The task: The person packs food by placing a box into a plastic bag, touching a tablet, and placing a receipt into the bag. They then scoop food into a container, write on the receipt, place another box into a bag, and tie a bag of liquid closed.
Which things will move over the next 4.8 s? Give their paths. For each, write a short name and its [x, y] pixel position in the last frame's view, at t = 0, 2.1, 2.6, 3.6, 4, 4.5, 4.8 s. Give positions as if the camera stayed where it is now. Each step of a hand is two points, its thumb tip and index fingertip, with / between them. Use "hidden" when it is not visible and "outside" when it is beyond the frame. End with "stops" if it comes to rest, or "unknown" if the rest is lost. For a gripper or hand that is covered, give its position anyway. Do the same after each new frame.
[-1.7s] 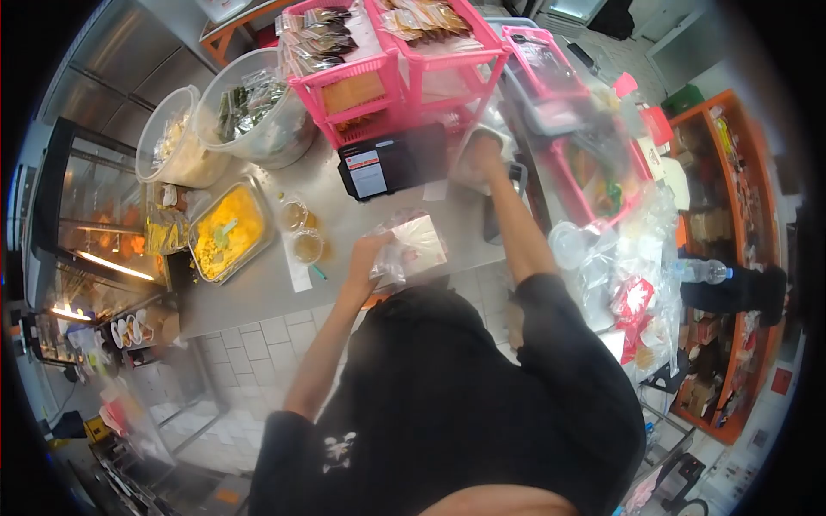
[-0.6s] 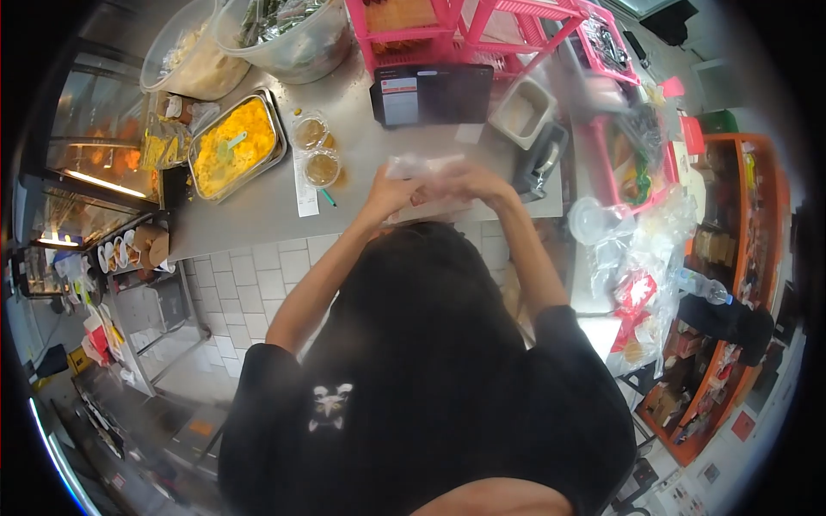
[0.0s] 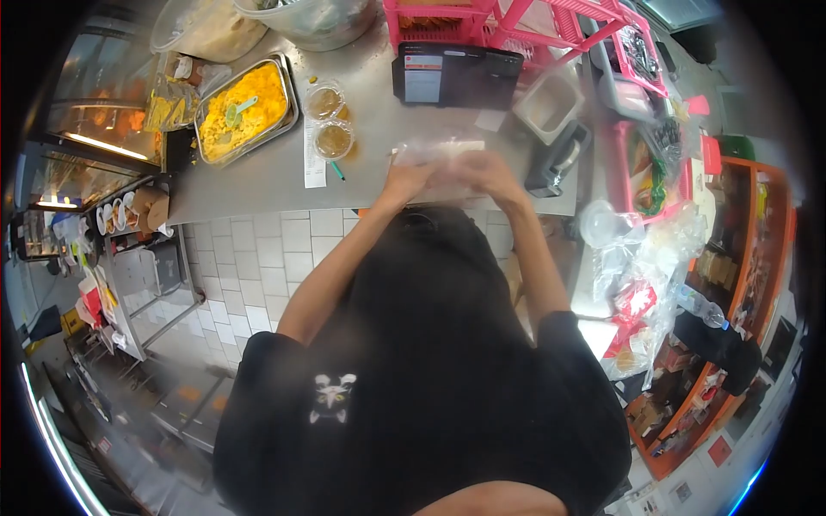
white and red food box: [449, 168] [456, 168] [456, 168] [438, 172] [454, 165] [473, 162] [473, 162]
large clear plastic bag: [439, 165] [396, 175] [448, 179] [435, 173] [451, 167] [468, 166] [468, 163]
white paper receipt: [314, 160] [220, 55] [306, 101] [404, 168] hidden hidden hidden
left hand: [440, 158]/[440, 167] [201, 61]/[206, 59] [452, 198]/[454, 190] [393, 184]/[389, 187] [420, 207]/[416, 210] [450, 212]/[446, 210] [448, 211]/[446, 209]
right hand: [453, 169]/[452, 173] [540, 196]/[541, 198] [482, 222]/[503, 135] [497, 179]/[505, 177] [559, 162]/[568, 168] [553, 162]/[551, 172] [546, 182]/[540, 182]

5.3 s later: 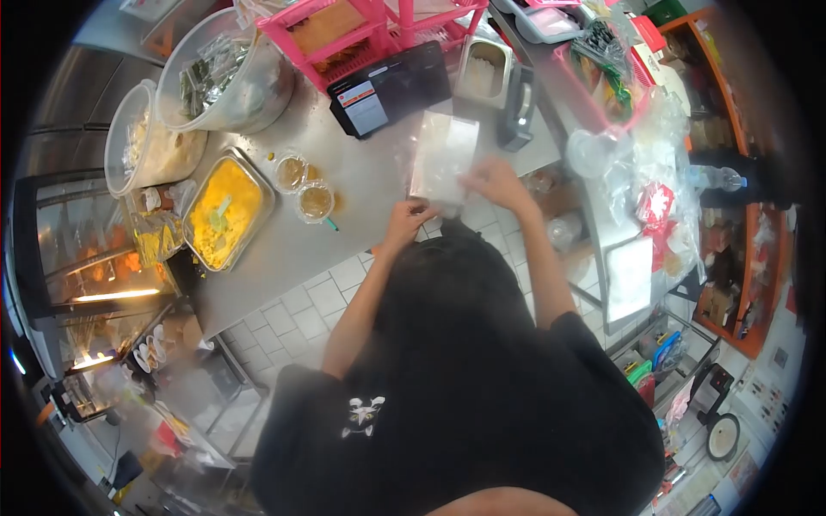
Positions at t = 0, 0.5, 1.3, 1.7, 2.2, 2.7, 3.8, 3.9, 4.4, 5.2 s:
small clear plastic bag: hidden hidden [503, 40] [487, 38] [508, 41] [594, 20] [354, 316] [365, 334] [324, 292] [328, 262]
left hand: [439, 212]/[434, 215] [420, 220]/[416, 221] [515, 32]/[509, 28] [489, 50]/[487, 39] [483, 49]/[487, 38] [588, 34]/[583, 24] [371, 320]/[361, 318] [363, 327]/[350, 331] [306, 283]/[299, 289] [323, 265]/[318, 254]
right hand: [463, 181]/[475, 182] [487, 165]/[498, 168] [508, 56]/[501, 53] [496, 57]/[491, 48] [534, 40]/[532, 39] [612, 0]/[605, 1] [363, 323]/[367, 311] [362, 324]/[367, 316] [329, 270]/[322, 262] [333, 253]/[324, 245]

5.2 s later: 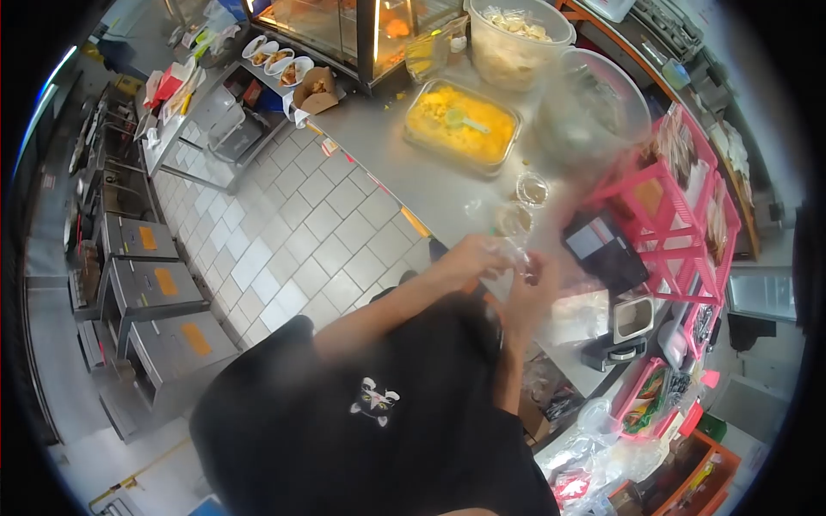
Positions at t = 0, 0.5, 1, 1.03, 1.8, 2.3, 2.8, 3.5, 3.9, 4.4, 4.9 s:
lidded cup of yellowish liquid: [514, 219] [514, 219] [514, 219] [514, 219] [514, 219] [514, 219] [533, 238] [471, 220] [471, 225] hidden hidden
lidded cup of yellowish liquid: [530, 190] [530, 190] [530, 190] [530, 190] [530, 190] [530, 190] [530, 190] [530, 190] [533, 197] [475, 211] [472, 221]
small clear plastic bag: [511, 261] [492, 277] [475, 262] [471, 265] [468, 236] [456, 223] [466, 226] [466, 221] stops
left hand: [506, 256]/[510, 247] [497, 274]/[504, 269] [457, 243]/[446, 250] [458, 248]/[446, 254] [458, 215]/[448, 208] [450, 202]/[454, 195] [457, 209]/[456, 202] [466, 203]/[465, 197] [464, 205]/[464, 202] stops
right hand: [522, 264]/[532, 256] [507, 276]/[513, 271] [504, 273]/[508, 272] [494, 271]/[498, 274] [494, 229]/[499, 237] [473, 236]/[501, 220] [510, 228]/[550, 226] [478, 206]/[509, 185] [534, 209]/[543, 200] [458, 213]/[491, 212] [457, 219]/[490, 221]

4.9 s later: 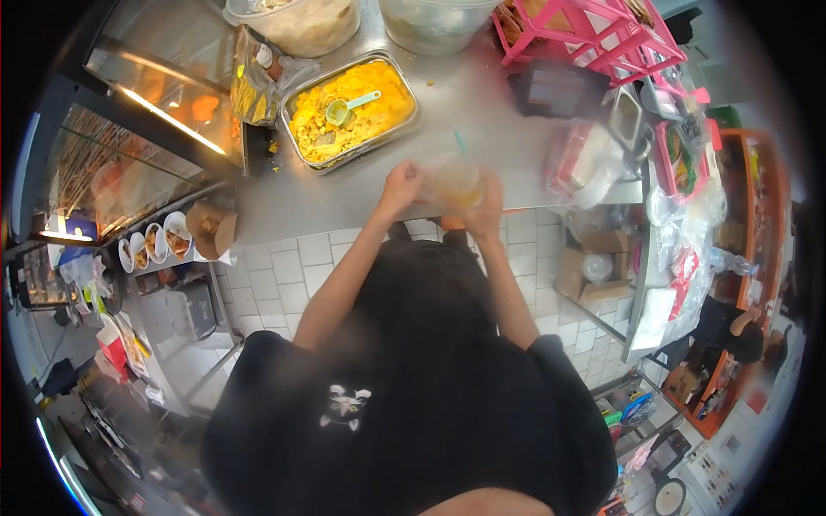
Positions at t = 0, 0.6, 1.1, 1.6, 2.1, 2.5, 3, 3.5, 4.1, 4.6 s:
lidded cup of yellowish liquid: [456, 183] [456, 186] [469, 184] [470, 188] [472, 192] [465, 188] [463, 188] [458, 187] [461, 187] [537, 187]
small clear plastic bag: [445, 184] [449, 187] [471, 184] [489, 176] [479, 180] [465, 178] [467, 178] [462, 182] [463, 187] [547, 189]
left hand: [428, 174]/[426, 174] [428, 169]/[420, 177] [442, 182]/[442, 182] [488, 188]/[499, 176] [485, 168]/[479, 177] [474, 143]/[475, 153] [460, 181]/[469, 174] [444, 210]/[442, 196] [412, 158]/[415, 144] [546, 162]/[539, 157]
right hand: [444, 196]/[470, 169] [485, 183]/[477, 182] [531, 178]/[519, 180] [495, 175]/[500, 168] [505, 166]/[506, 161] [478, 176]/[482, 168] [480, 167]/[483, 159] [497, 164]/[494, 158] [524, 172]/[509, 146] [575, 200]/[590, 170]

